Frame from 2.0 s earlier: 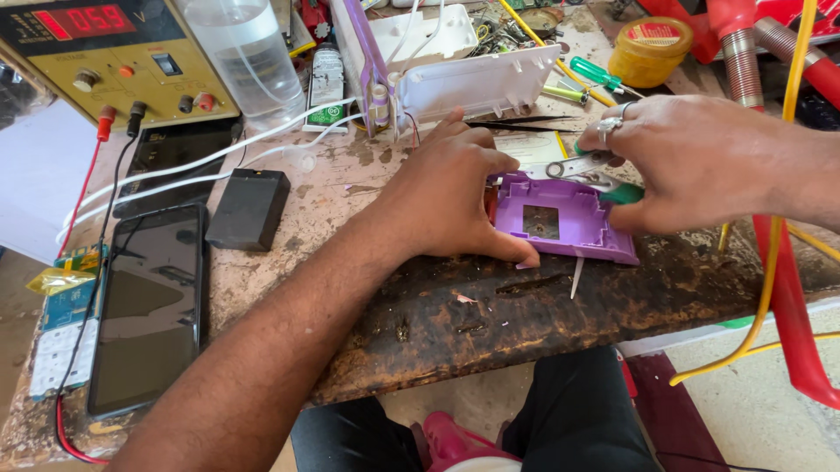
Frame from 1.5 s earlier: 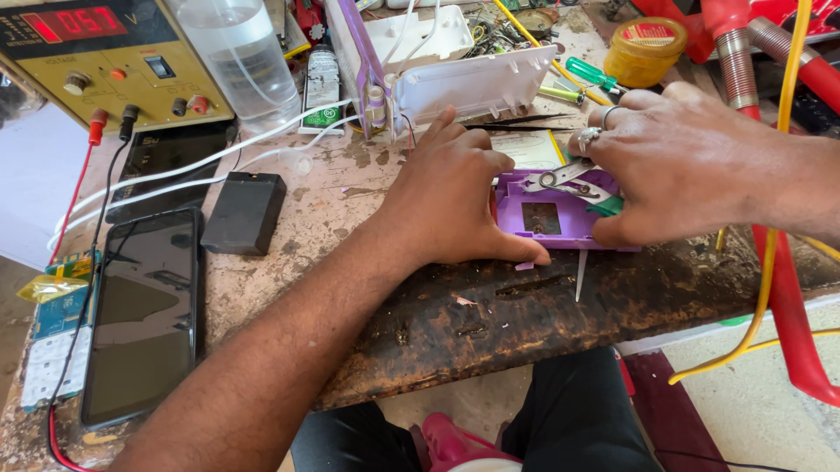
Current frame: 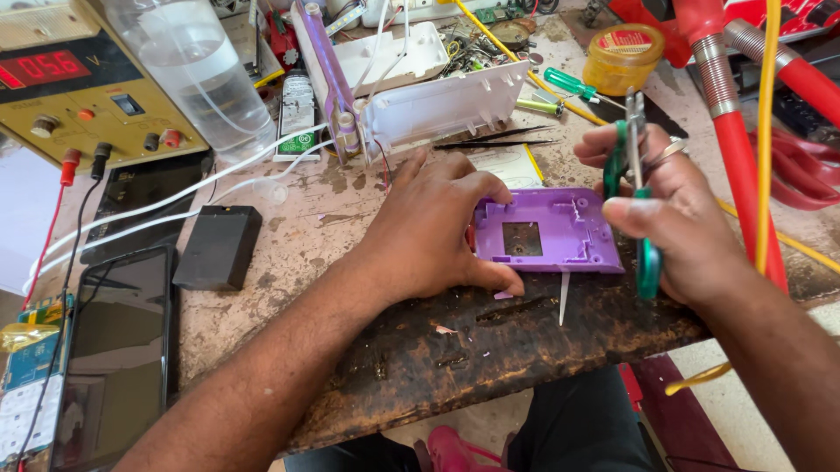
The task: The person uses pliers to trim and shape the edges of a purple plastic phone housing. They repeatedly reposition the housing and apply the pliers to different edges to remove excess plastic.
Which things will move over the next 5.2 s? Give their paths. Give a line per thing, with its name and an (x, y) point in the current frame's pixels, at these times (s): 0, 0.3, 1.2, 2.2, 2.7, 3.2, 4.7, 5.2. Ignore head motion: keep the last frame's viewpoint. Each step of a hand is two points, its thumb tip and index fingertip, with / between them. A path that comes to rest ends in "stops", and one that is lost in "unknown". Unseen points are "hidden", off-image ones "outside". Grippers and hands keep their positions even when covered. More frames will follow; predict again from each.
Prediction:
green-handled pliers: (637, 177) (600, 207) (583, 214) (557, 174) (516, 181) (524, 172) (553, 186) (552, 185)
left hand: (516, 296)/(500, 195) (513, 288)/(505, 197) (516, 293)/(499, 196) (514, 279)/(485, 130) (516, 276)/(477, 125) (515, 270)/(477, 146) (513, 279)/(498, 188) (510, 284)/(510, 186)
right hand: (609, 216)/(590, 147) (575, 237)/(566, 168) (553, 254)/(562, 162) (592, 182)/(583, 153) (559, 161)/(560, 140) (565, 150)/(567, 134) (586, 220)/(590, 171) (588, 216)/(572, 154)

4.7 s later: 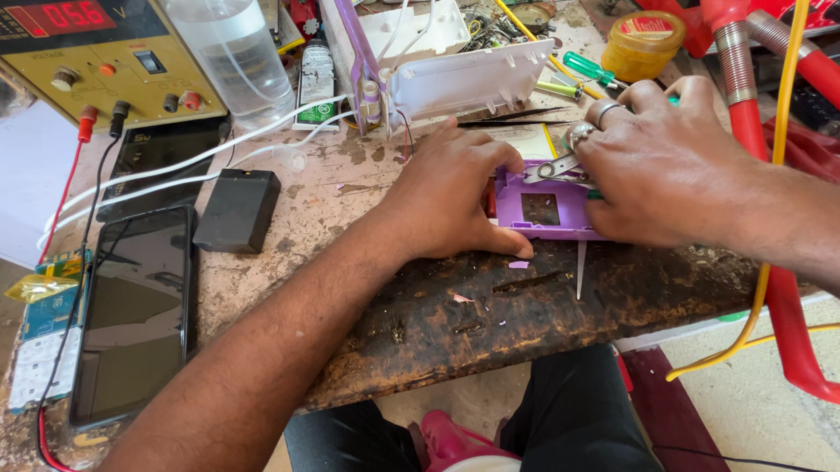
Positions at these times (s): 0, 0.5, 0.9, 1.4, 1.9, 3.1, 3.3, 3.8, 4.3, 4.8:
purple plastic phone housing: (551, 206) (551, 206) (550, 206) (549, 205) (551, 204) (573, 217) (575, 215) (562, 212) stops
green-handled pliers: (567, 169) (567, 167) (568, 173) (561, 176) (569, 174) (612, 121) (599, 159) (569, 183) stops
left hand: (525, 257)/(514, 168) (522, 262)/(527, 166) (523, 263)/(523, 170) (529, 259)/(510, 155) (530, 252)/(504, 152) (545, 265)/(517, 142) (548, 267)/(525, 147) (544, 268)/(521, 156) stops
right hand: (598, 204)/(604, 156) (601, 200)/(589, 137) (598, 205)/(581, 137) (592, 212)/(605, 172) (594, 213)/(610, 166) (627, 168)/(629, 95) (613, 206)/(626, 140) (593, 222)/(618, 178) (604, 215)/(621, 179) (604, 210)/(621, 186)

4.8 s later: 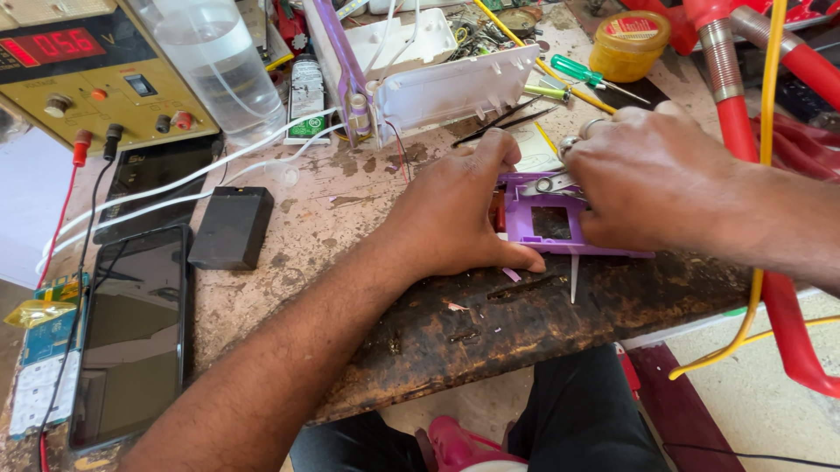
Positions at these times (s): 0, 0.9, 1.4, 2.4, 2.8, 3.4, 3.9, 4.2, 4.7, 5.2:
purple plastic phone housing: (559, 216) (559, 214) (563, 217) (548, 223) (532, 233) (539, 229) (531, 245) stops
green-handled pliers: (559, 186) (553, 180) (591, 168) (591, 157) (581, 165) (638, 126) (551, 154) (527, 150) (526, 159) (527, 161)
left hand: (536, 270)/(509, 158) (537, 265)/(501, 152) (537, 282)/(517, 181) (500, 199)/(493, 194) (482, 195)/(485, 197) (475, 283)/(493, 173) (456, 269)/(503, 118) (457, 267)/(494, 113) (452, 269)/(501, 125) (454, 270)/(501, 131)
right hand: (598, 211)/(614, 187) (596, 184)/(608, 174) (606, 198)/(622, 148) (566, 185)/(608, 122) (547, 204)/(607, 122) (583, 185)/(625, 81) (605, 175)/(534, 125) (584, 170)/(526, 131) (585, 174)/(552, 140) (579, 169)/(552, 141)

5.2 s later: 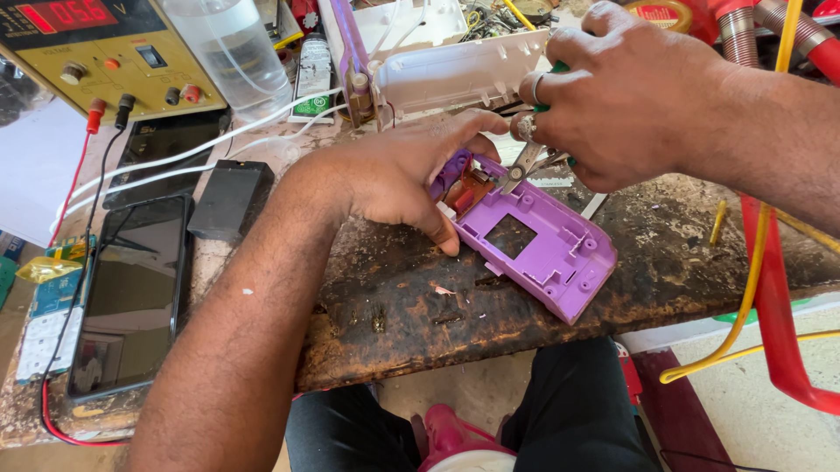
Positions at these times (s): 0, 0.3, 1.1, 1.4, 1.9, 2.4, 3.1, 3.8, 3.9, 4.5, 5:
purple plastic phone housing: (524, 236) (525, 235) (542, 183) (539, 178) (545, 167) (551, 158) stops
green-handled pliers: (532, 151) (535, 152) (567, 180) (555, 171) (557, 177) (567, 172) (564, 173) (562, 180) stops
left hand: (448, 256)/(504, 118) (449, 255)/(505, 125) (524, 253)/(487, 146) (537, 251)/(491, 138) (560, 244)/(491, 127) (548, 233)/(497, 156) (550, 235)/(494, 158) (558, 238)/(490, 154) (555, 239)/(492, 157) (551, 229)/(489, 156) (547, 227)/(489, 159)
right hand: (583, 161)/(558, 131) (582, 161)/(548, 128) (603, 207)/(616, 161) (585, 201)/(593, 153) (571, 220)/(597, 173) (581, 206)/(610, 163) (578, 218)/(609, 173) (559, 230)/(608, 175) (561, 227)/(607, 177) (571, 244)/(595, 162) (575, 243)/(602, 174)

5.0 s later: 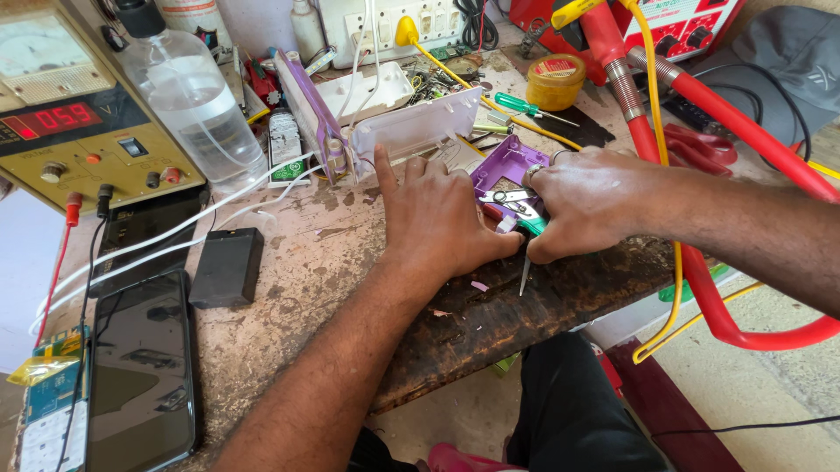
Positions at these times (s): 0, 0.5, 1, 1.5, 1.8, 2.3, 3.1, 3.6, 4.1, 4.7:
purple plastic phone housing: (505, 184) (504, 184) (501, 184) (501, 182) (500, 183) (514, 188) (508, 205) (511, 211) stops
green-handled pliers: (520, 206) (515, 209) (518, 203) (514, 203) (512, 196) (544, 173) (519, 187) (516, 186) (515, 186) (544, 163)
left hand: (514, 244)/(452, 195) (512, 242)/(450, 192) (510, 240)/(450, 198) (513, 240)/(451, 196) (513, 239)/(451, 198) (513, 259)/(468, 159) (481, 271)/(445, 185) (471, 269)/(447, 167) (468, 269)/(449, 172) (465, 273)/(463, 176)
right hand: (539, 253)/(548, 194) (537, 246)/(570, 225) (530, 245)/(544, 196) (526, 241)/(556, 204) (524, 237)/(554, 208) (565, 219)/(557, 135) (563, 218)/(528, 162) (557, 205)/(530, 163) (557, 209)/(496, 159) (564, 196)/(530, 134)

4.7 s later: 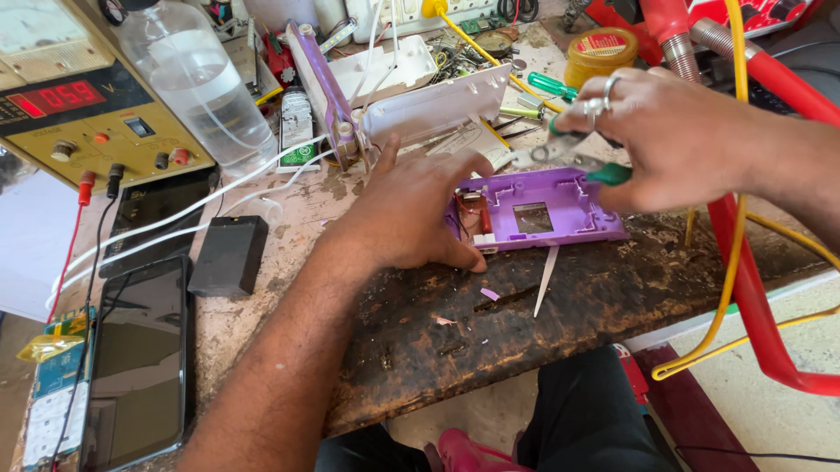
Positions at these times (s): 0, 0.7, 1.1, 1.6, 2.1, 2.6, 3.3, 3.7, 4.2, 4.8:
green-handled pliers: (577, 155) (554, 186) (555, 186) (550, 184) (550, 184) (555, 179) (549, 180) (549, 179) (549, 179) (619, 139)
left hand: (479, 274)/(485, 167) (476, 275)/(490, 169) (478, 274)/(490, 169) (478, 274)/(489, 170) (479, 275)/(491, 169) (476, 274)/(488, 167) (480, 273)/(489, 166) (478, 274)/(487, 169) (478, 275)/(487, 168) (471, 276)/(501, 188)
right hand: (598, 194)/(564, 121) (595, 219)/(561, 154) (594, 216)/(559, 151) (595, 211)/(554, 154) (597, 211)/(554, 155) (600, 209)/(555, 144) (596, 206)/(548, 148) (594, 214)/(542, 146) (596, 213)/(542, 148) (611, 212)/(588, 135)

